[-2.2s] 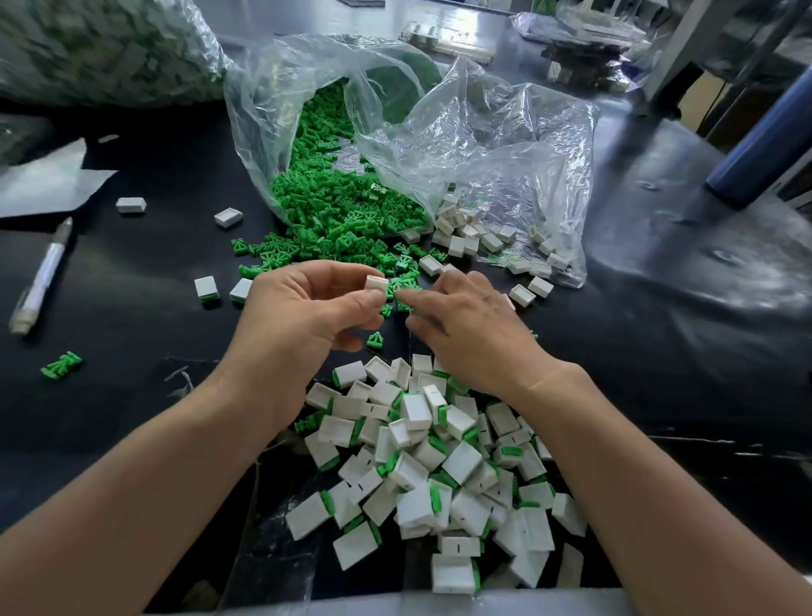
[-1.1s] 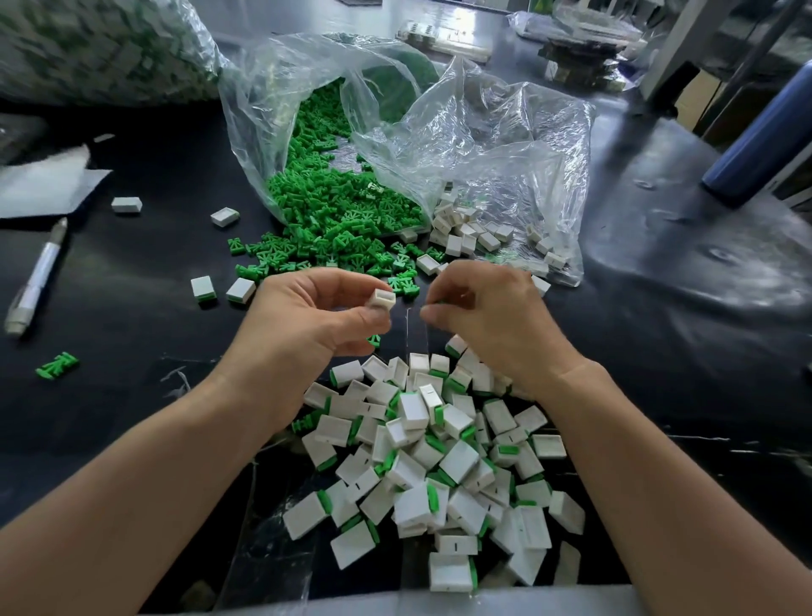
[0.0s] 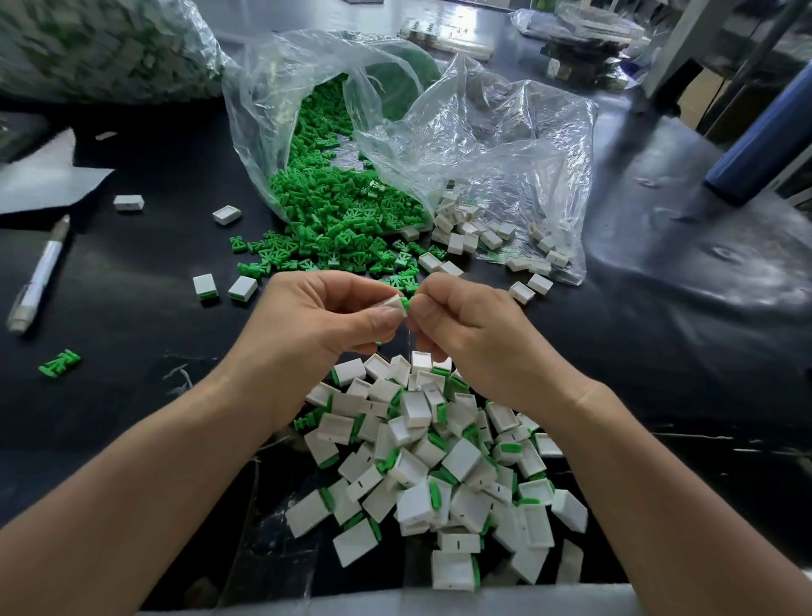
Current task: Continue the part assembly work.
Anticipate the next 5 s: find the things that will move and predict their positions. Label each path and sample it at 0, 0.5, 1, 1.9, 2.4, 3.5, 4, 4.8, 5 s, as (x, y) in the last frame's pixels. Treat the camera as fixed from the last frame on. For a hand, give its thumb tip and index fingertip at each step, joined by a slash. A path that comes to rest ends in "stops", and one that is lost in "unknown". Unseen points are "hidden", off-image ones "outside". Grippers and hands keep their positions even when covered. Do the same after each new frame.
white plastic housing: (393, 306) (397, 321) (406, 302) (409, 318) hidden hidden (403, 306) (429, 406) (429, 406)
green plastic clip: (405, 305) (409, 322) (421, 297) (411, 301) hidden hidden (411, 288) hidden hidden
white plastic housing: (504, 301) (504, 301) (504, 301) (504, 301) (504, 301) (504, 301) (499, 298) (494, 296) (425, 303)
left hand: (407, 321)/(411, 304) (418, 339)/(425, 327) (411, 316)/(422, 291) (407, 314)/(435, 295) (417, 333)/(435, 313) (404, 321)/(429, 311) (402, 308)/(417, 299) (374, 269)/(386, 263) (408, 317)/(406, 273)
right hand: (403, 297)/(417, 332) (410, 317)/(426, 335) (439, 258)/(395, 328) (415, 278)/(388, 348) (392, 286)/(389, 349) (393, 275)/(357, 301) (456, 241)/(442, 294) (480, 287)/(489, 283) (417, 297)/(423, 290)

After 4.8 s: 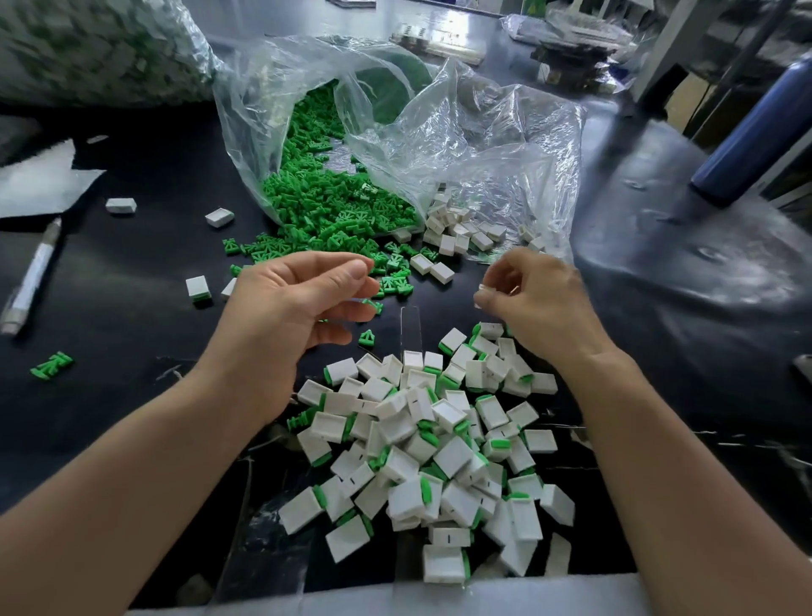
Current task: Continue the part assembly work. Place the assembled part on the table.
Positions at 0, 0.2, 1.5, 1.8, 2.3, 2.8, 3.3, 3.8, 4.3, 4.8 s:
white plastic housing: (485, 296) (415, 303) (370, 298) (374, 301) (377, 304) (382, 305) (387, 307) (389, 323) (391, 298) (399, 304)
green plastic clip: hidden hidden (416, 301) (417, 303) (428, 315) (410, 296) (400, 304) (400, 325) (408, 297) (411, 301)
left hand: (365, 269)/(377, 264) (398, 317)/(397, 274) (376, 306)/(384, 285) (383, 311)/(389, 290) (386, 315)/(395, 293) (402, 314)/(407, 306) (403, 320)/(413, 311) (404, 338)/(414, 326) (403, 315)/(417, 296) (408, 324)/(431, 305)
right hand: (471, 288)/(479, 284) (409, 297)/(414, 290) (423, 307)/(414, 301) (419, 312)/(407, 295) (419, 318)/(411, 298) (412, 284)/(407, 280) (398, 297)/(401, 324) (400, 317)/(417, 338) (414, 268)/(400, 323) (409, 270)/(384, 341)

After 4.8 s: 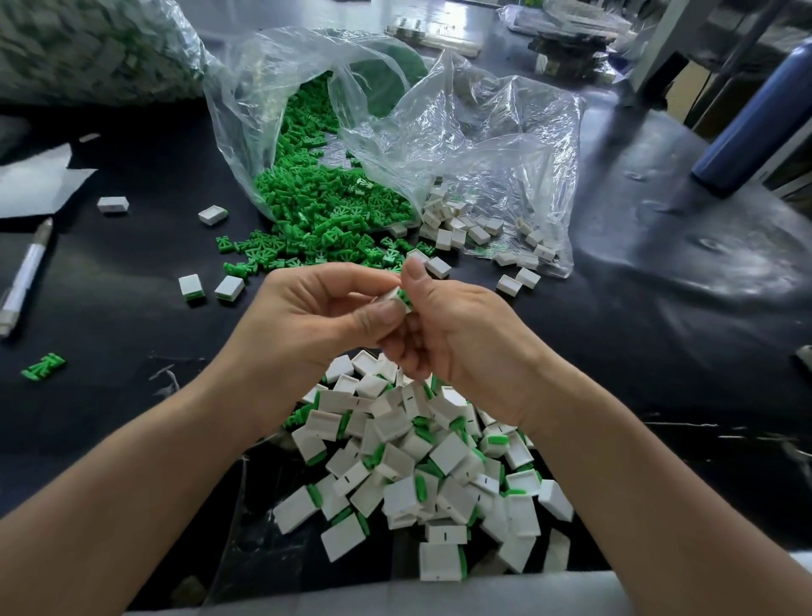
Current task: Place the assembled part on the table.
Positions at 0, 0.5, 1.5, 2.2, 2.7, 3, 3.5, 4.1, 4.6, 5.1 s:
white plastic housing: (391, 298) (396, 310) hidden (394, 313) (404, 315) (416, 461) stops
green plastic clip: (403, 296) (396, 296) hidden (393, 297) (411, 297) (395, 463) stops
white plastic housing: (509, 286) (509, 286) (509, 286) (509, 286) (509, 286) (509, 286) (459, 262) (358, 291) (365, 298) (374, 303)
green plastic clip: hidden hidden hidden hidden hidden hidden (399, 297) (399, 297) (419, 322) (398, 286)
left hand: (400, 320)/(424, 299) (390, 306)/(421, 295) (388, 310)/(428, 290) (388, 305)/(424, 294) (419, 342)/(423, 306) (392, 276)/(406, 294) (362, 271)/(374, 267) (361, 297)/(370, 278) (368, 312)/(375, 288) (379, 316)/(384, 299)
right hand: (401, 264)/(378, 337) (397, 264)/(378, 340) (372, 278)/(353, 308) (387, 258)/(357, 340) (460, 233)/(456, 282) (511, 252)/(504, 249) (449, 262)/(459, 242) (401, 300)/(383, 261) (418, 313)/(411, 307) (402, 290)/(402, 278)

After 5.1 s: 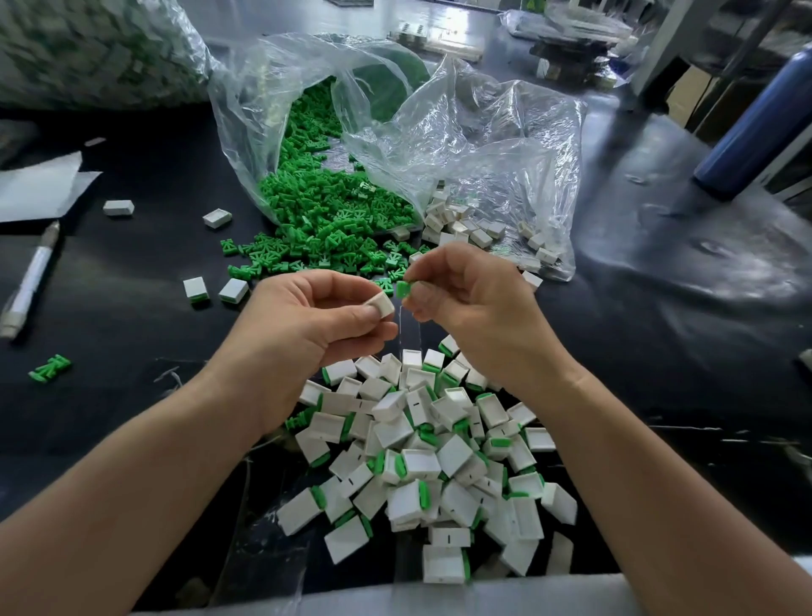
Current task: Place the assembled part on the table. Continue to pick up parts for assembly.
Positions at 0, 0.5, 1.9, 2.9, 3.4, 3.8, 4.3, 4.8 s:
white plastic housing: (379, 306) (382, 316) (390, 295) (398, 318) (400, 317) (401, 316) (403, 315) (384, 293)
green plastic clip: (402, 290) (394, 312) (404, 290) (396, 306) (400, 304) (403, 302) (407, 300) (383, 275)
left hand: (383, 319)/(387, 302) (393, 325)/(393, 308) (399, 306)/(408, 296) (395, 314)/(423, 307) (407, 326)/(424, 310) (395, 321)/(418, 306) (398, 310)/(426, 305) (376, 289)/(392, 282)
right hand: (405, 293)/(405, 281) (390, 316)/(388, 309) (424, 249)/(396, 312) (386, 275)/(385, 342) (379, 288)/(350, 312) (378, 289)/(356, 310) (408, 252)/(395, 348) (410, 274)/(417, 325)

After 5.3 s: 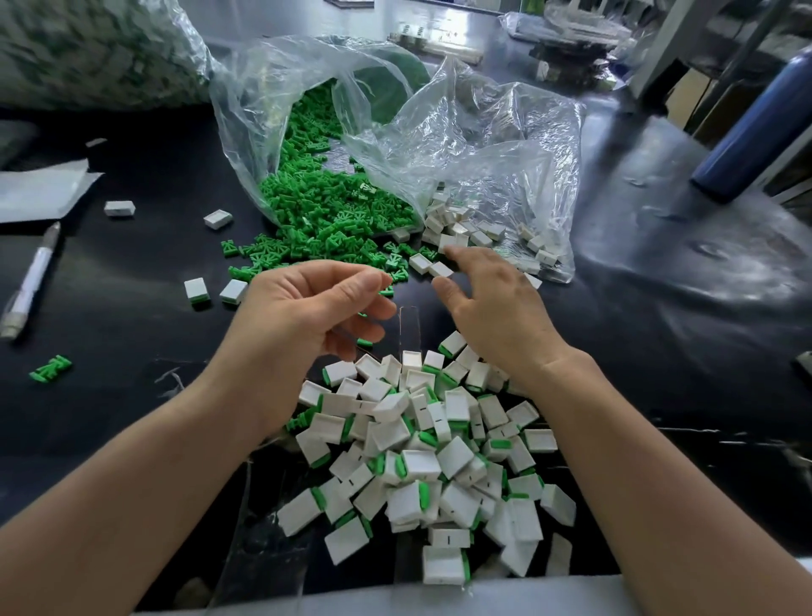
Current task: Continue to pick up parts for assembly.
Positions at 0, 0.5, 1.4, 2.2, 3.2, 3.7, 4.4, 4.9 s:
white plastic housing: (440, 271) (447, 276) (361, 292) (364, 295) (372, 299) (381, 304) (388, 320) (395, 326)
green plastic clip: hidden hidden hidden hidden (421, 288) (397, 301) (396, 320) (397, 322)
left hand: (382, 283)/(399, 290) (364, 272)/(379, 273) (364, 297)/(368, 276) (372, 308)/(371, 280) (387, 312)/(388, 293) (397, 320)/(401, 308) (405, 336)/(412, 323) (409, 345)/(413, 332)
right hand: (433, 273)/(441, 235) (444, 284)/(430, 247) (406, 285)/(398, 240) (416, 299)/(397, 292) (424, 272)/(410, 287) (398, 297)/(404, 293) (398, 315)/(418, 338) (397, 318)/(416, 336)

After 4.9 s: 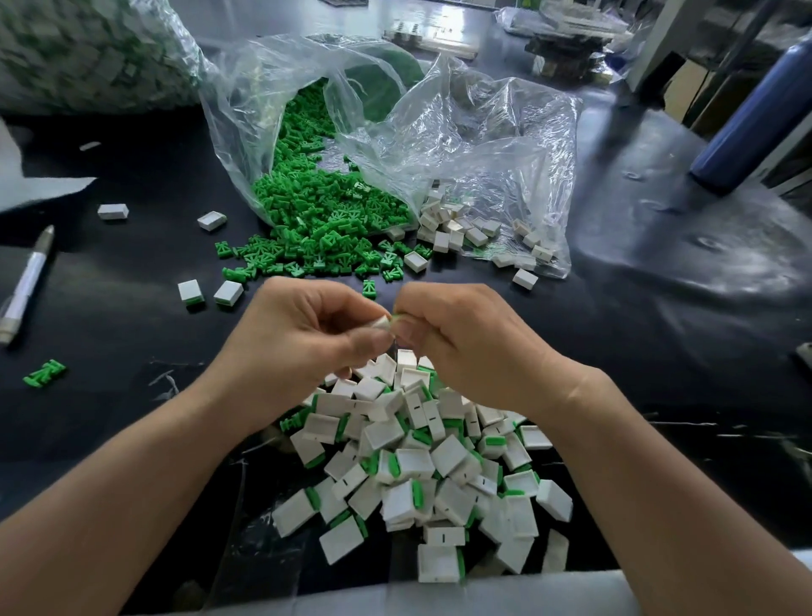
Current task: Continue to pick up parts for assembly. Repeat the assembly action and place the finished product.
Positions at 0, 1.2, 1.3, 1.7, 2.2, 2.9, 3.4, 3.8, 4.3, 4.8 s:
white plastic housing: (379, 324) hidden hidden (394, 320) (393, 322) (391, 321) (389, 321) (391, 314) (414, 415) (414, 415)
green plastic clip: (390, 320) hidden hidden (395, 307) hidden hidden hidden (399, 297) (397, 427) (397, 427)
white plastic housing: (524, 279) (524, 279) (524, 279) (524, 279) (524, 279) (524, 279) (524, 279) (522, 276) (520, 274) (498, 271)
left hand: (402, 343)/(406, 330) (403, 324)/(420, 310) (414, 322)/(424, 309) (393, 315)/(424, 310) (402, 326)/(420, 309) (397, 325)/(416, 304) (387, 313)/(417, 302) (406, 320)/(410, 301) (371, 277)/(395, 290) (356, 272)/(373, 273)
right hand: (390, 317)/(408, 334) (381, 266)/(383, 351) (380, 263)/(384, 349) (393, 260)/(366, 354) (378, 277)/(364, 332) (372, 276)/(343, 302) (380, 265)/(372, 343) (433, 262)/(444, 293) (514, 265)/(521, 245) (496, 267)/(498, 254)

